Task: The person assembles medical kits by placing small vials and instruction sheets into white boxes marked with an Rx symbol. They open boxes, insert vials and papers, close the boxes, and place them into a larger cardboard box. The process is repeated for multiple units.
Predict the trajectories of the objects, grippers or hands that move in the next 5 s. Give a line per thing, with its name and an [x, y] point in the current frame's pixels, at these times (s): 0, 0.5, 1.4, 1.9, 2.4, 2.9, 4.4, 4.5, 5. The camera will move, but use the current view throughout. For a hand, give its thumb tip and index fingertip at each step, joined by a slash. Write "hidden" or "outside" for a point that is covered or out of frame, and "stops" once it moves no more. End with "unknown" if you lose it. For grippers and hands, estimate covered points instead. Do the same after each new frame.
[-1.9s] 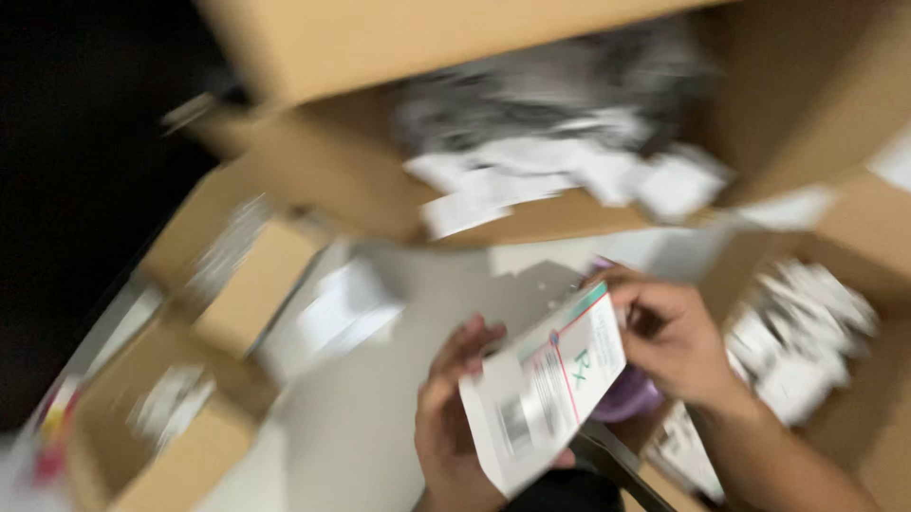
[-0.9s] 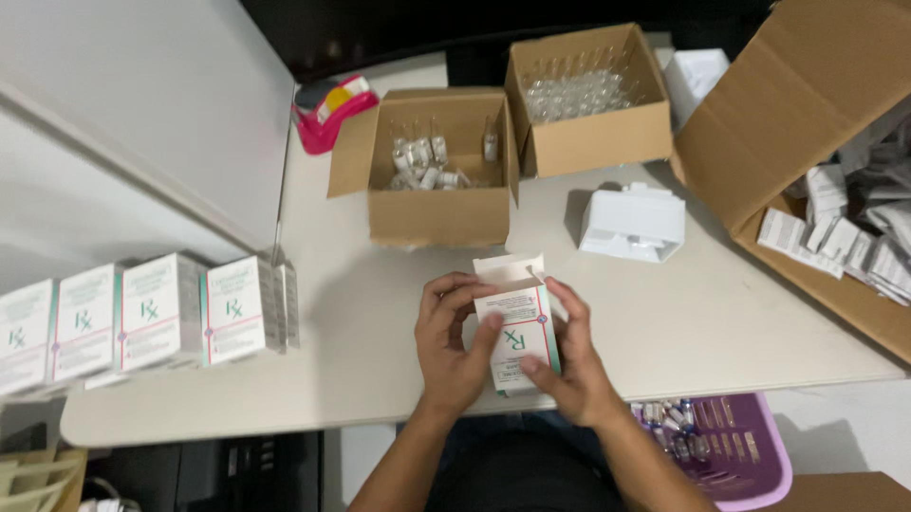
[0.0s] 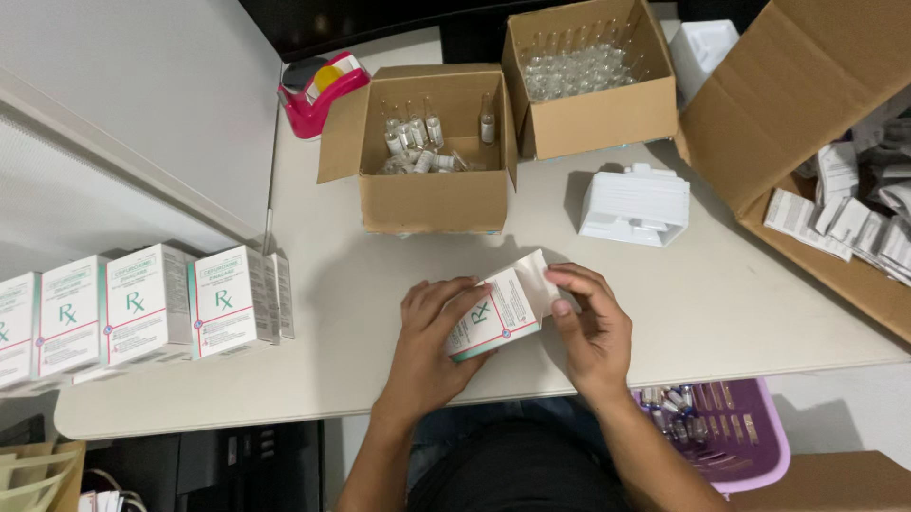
white Rx medicine carton: [498, 310] [485, 319] [480, 324] [474, 321] [473, 321] [501, 294] [493, 315] [486, 322] [479, 313]
left hand: [493, 355]/[483, 292] [491, 352]/[476, 299] [489, 348]/[467, 293] [479, 345]/[455, 289] [474, 340]/[459, 292] [473, 325]/[413, 272] [509, 354]/[461, 301] [507, 362]/[486, 324] [479, 336]/[445, 300]
right hand: [552, 303]/[552, 275] [533, 314]/[525, 296] [522, 334]/[536, 292] [497, 360]/[503, 309] [490, 370]/[491, 314] [530, 313]/[532, 275] [508, 343]/[491, 319] [510, 345]/[486, 322] [495, 341]/[512, 312]

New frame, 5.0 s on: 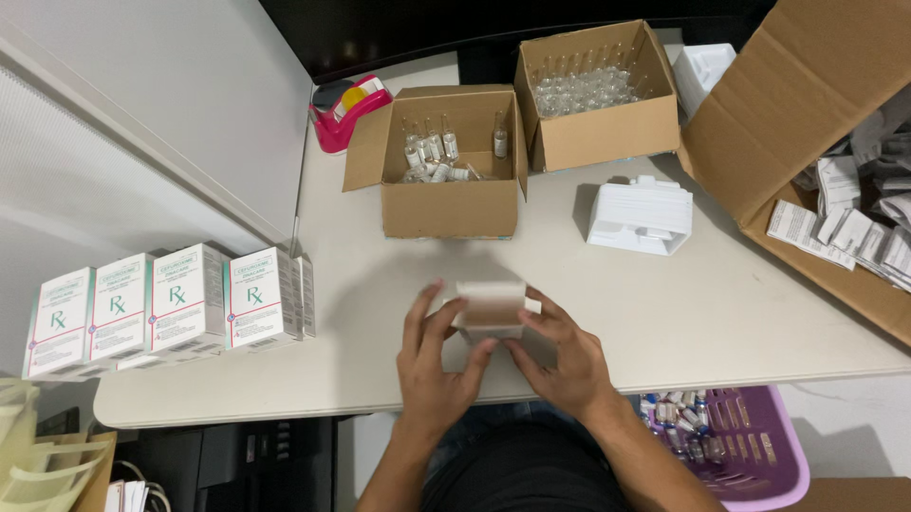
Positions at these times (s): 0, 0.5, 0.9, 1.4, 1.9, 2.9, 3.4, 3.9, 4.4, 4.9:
white Rx medicine carton: [491, 310] [493, 304] [485, 300] [487, 302] [491, 307] [459, 288] [473, 294] stops
folded instruction leaflet: hidden hidden hidden hidden hidden hidden outside [867, 245] [578, 312] [574, 318]
left hand: [491, 335]/[460, 299] [493, 337]/[453, 295] [500, 326]/[455, 284] [512, 332]/[446, 278] [515, 335]/[448, 281] [498, 326]/[415, 284] [505, 329]/[428, 286] [480, 352]/[398, 325] [588, 364]/[593, 335] [586, 372]/[585, 351]
right hand: [507, 342]/[524, 312] [523, 329]/[526, 295] [526, 335]/[526, 300] [519, 344]/[550, 285] [526, 332]/[558, 264] outside outside outside [613, 297]/[614, 276] [658, 237]/[650, 225]

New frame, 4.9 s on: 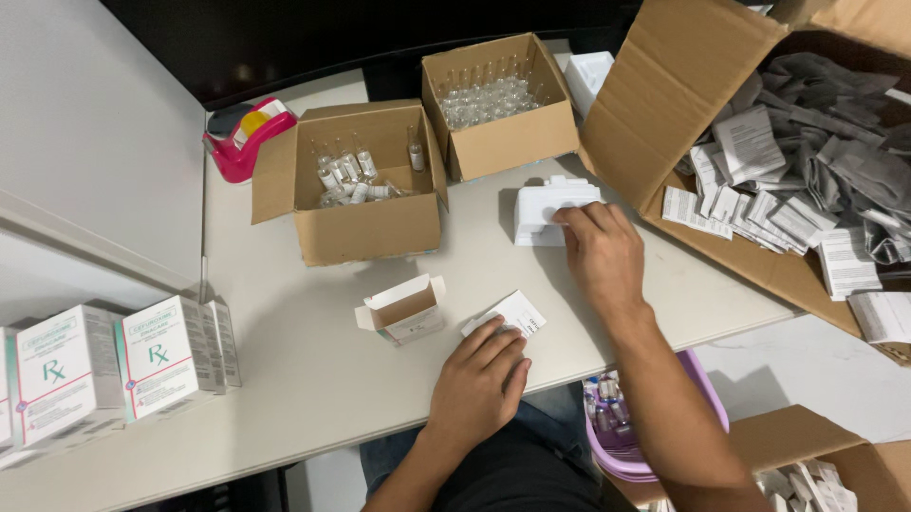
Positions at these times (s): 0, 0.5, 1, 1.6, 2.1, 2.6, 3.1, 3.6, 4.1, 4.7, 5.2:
folded instruction leaflet: [507, 317] [506, 318] [503, 319] [503, 319] [504, 319] [505, 320] [498, 317] [489, 290] [489, 290] [515, 263] [515, 256]
white plastic insert tray: hidden hidden hidden hidden hidden hidden [546, 243] [533, 294] [521, 345] [522, 339] [524, 330]
stack of white plastic trays: [555, 212] [554, 212] [552, 211] [554, 213] [555, 213] [555, 211] [562, 185] stops
left hand: [525, 366]/[522, 347] [524, 367]/[519, 345] [525, 368]/[519, 343] [527, 369]/[520, 343] [528, 369]/[520, 343] [527, 369]/[520, 341] [515, 362]/[511, 338] [539, 373]/[493, 309] [527, 390]/[502, 332] [522, 387]/[507, 332] [507, 368]/[494, 307]
right hand: [569, 230]/[560, 219] [572, 230]/[557, 223] [567, 234]/[558, 236] [564, 228]/[556, 229] [561, 233]/[554, 225] [562, 233]/[553, 224] [566, 233]/[562, 221] [540, 290]/[563, 261] [562, 280]/[541, 277] [550, 300]/[525, 276] [525, 331]/[518, 296]

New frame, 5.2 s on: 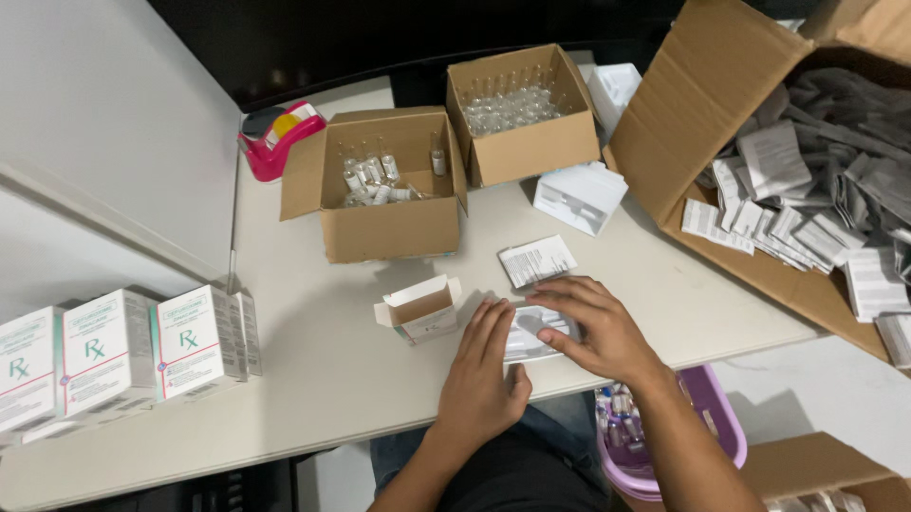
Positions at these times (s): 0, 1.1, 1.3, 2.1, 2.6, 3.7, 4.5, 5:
labelled glass ampoule: hidden hidden [397, 168] [548, 300] [547, 325] [512, 322] stops
left hand: [518, 369]/[508, 308] [375, 143]/[376, 136] [375, 127]/[379, 124] [537, 317]/[533, 292] [544, 360]/[540, 316] [487, 334]/[480, 321] [500, 339]/[483, 327] [501, 336]/[489, 317]
right hand: [538, 333]/[532, 299] [410, 163]/[405, 153] [421, 141]/[407, 128] [538, 329]/[575, 278] [536, 328]/[543, 300] [552, 323]/[550, 308] [539, 327]/[543, 311] [554, 319]/[552, 298]

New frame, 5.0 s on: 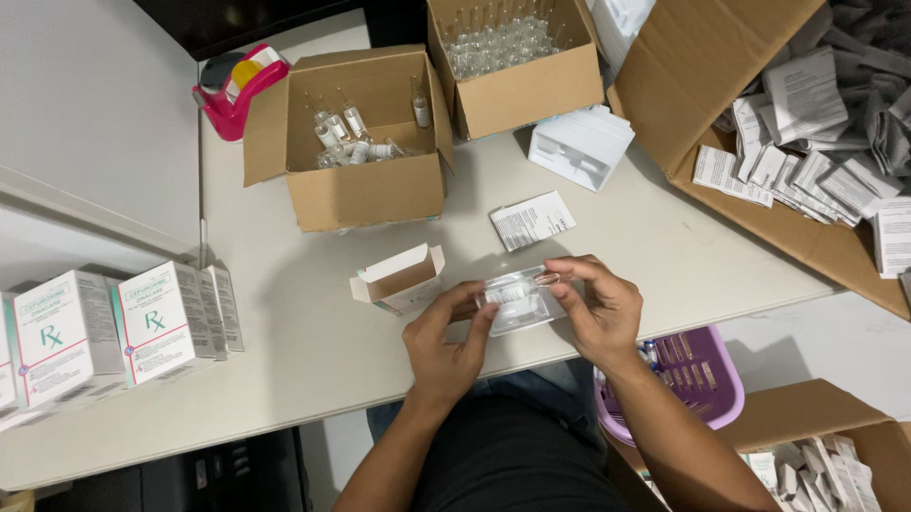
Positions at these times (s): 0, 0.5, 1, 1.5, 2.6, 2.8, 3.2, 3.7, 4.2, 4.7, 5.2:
left hand: [494, 306]/[481, 287] [500, 308]/[487, 289] [489, 300]/[476, 291] [493, 306]/[484, 307] [490, 308]/[472, 276] [489, 307]/[474, 279] [483, 308]/[479, 287] [493, 311]/[483, 284] [496, 308]/[482, 281] [495, 309]/[482, 284] [505, 315]/[489, 295]
right hand: [552, 286]/[550, 263] [566, 276]/[555, 260] [552, 281]/[554, 264] [556, 285]/[557, 272] [539, 296]/[544, 292] [539, 294]/[545, 292] [542, 284]/[544, 256] [552, 287]/[549, 282] [545, 293]/[553, 274] [548, 288]/[555, 268] [546, 305]/[543, 278]

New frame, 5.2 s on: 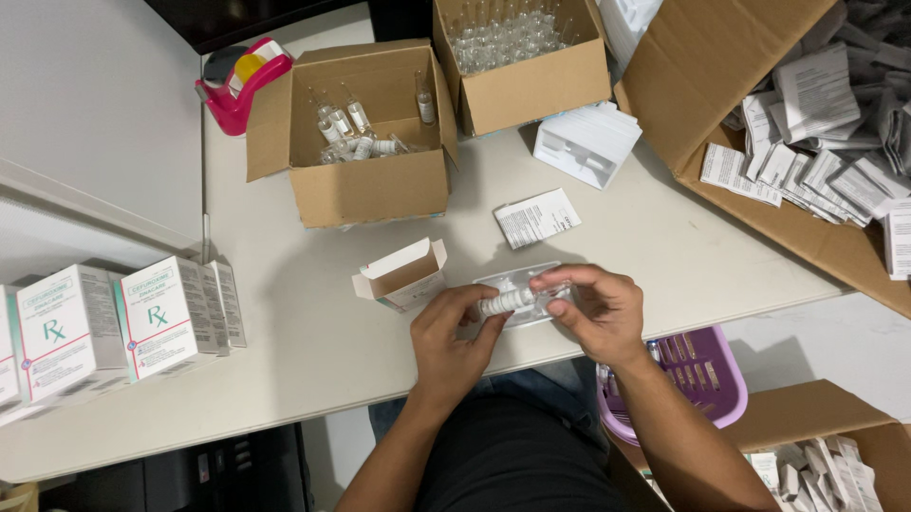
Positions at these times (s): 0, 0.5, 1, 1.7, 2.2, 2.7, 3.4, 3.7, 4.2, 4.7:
labelled glass ampoule: [511, 300] [529, 304] [505, 290] [503, 285] [518, 293] [511, 300] [494, 299] [507, 294] [511, 294] [518, 284]
left hand: [509, 312]/[493, 292] [521, 322]/[509, 300] [490, 304]/[469, 289] [477, 299]/[471, 286] [513, 311]/[494, 288] [510, 312]/[491, 293] [491, 307]/[475, 287] [494, 309]/[484, 278] [492, 314]/[485, 291] [486, 299]/[490, 280]
right hand: [551, 302]/[548, 275] [567, 286]/[565, 286] [539, 294]/[540, 279] [533, 288]/[527, 269] [559, 279]/[554, 270] [550, 294]/[548, 279] [531, 298]/[529, 281] [542, 294]/[537, 274] [555, 292]/[553, 278] [566, 284]/[567, 267]

